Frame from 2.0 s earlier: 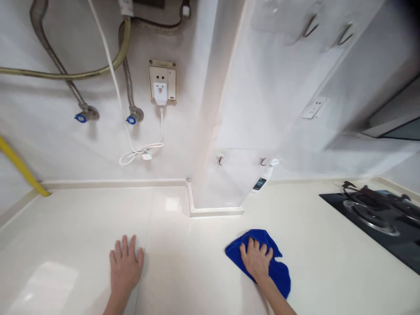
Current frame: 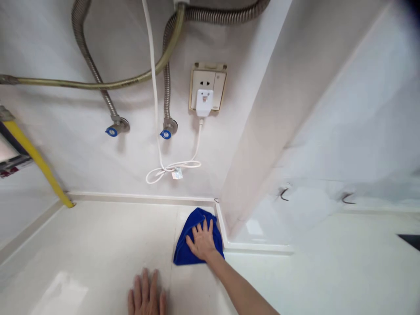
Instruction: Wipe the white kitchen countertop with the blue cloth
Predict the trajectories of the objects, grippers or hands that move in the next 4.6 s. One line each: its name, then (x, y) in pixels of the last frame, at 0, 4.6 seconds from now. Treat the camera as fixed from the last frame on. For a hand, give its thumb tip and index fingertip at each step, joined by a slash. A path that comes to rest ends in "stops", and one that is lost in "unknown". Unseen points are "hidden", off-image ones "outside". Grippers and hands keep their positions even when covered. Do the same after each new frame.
blue cloth: (199, 239) outside
left hand: (158, 293)/(155, 272) outside

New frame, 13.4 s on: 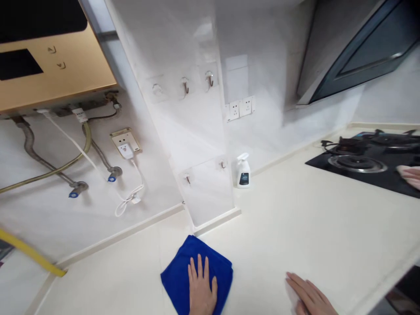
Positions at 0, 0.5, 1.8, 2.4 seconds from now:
blue cloth: (196, 276) (254, 309) outside (253, 285)
left hand: (211, 278)/(207, 258) outside/(269, 298) outside/(184, 293) (274, 297)/(270, 268)

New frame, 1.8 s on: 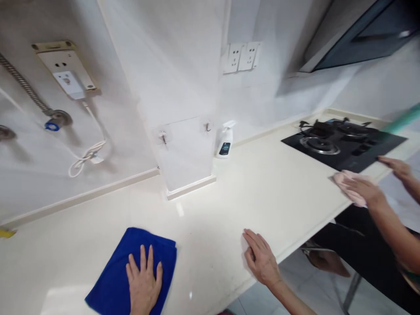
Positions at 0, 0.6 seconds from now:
blue cloth: (135, 273) (214, 239)
left hand: (157, 264)/(150, 248) (230, 246)/(231, 226)
right hand: (250, 250)/(244, 235) (258, 247)/(253, 232)

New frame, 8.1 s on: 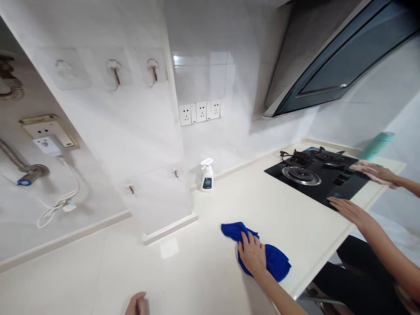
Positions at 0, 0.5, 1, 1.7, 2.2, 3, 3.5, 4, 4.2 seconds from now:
blue cloth: (256, 251) (209, 248) (216, 288) (288, 265) (245, 302) outside outside outside (131, 314)
right hand: (241, 243)/(240, 233) (191, 248)/(192, 233) (209, 308)/(199, 283) (281, 266)/(280, 253) (224, 312)/(221, 283) outside outside outside outside

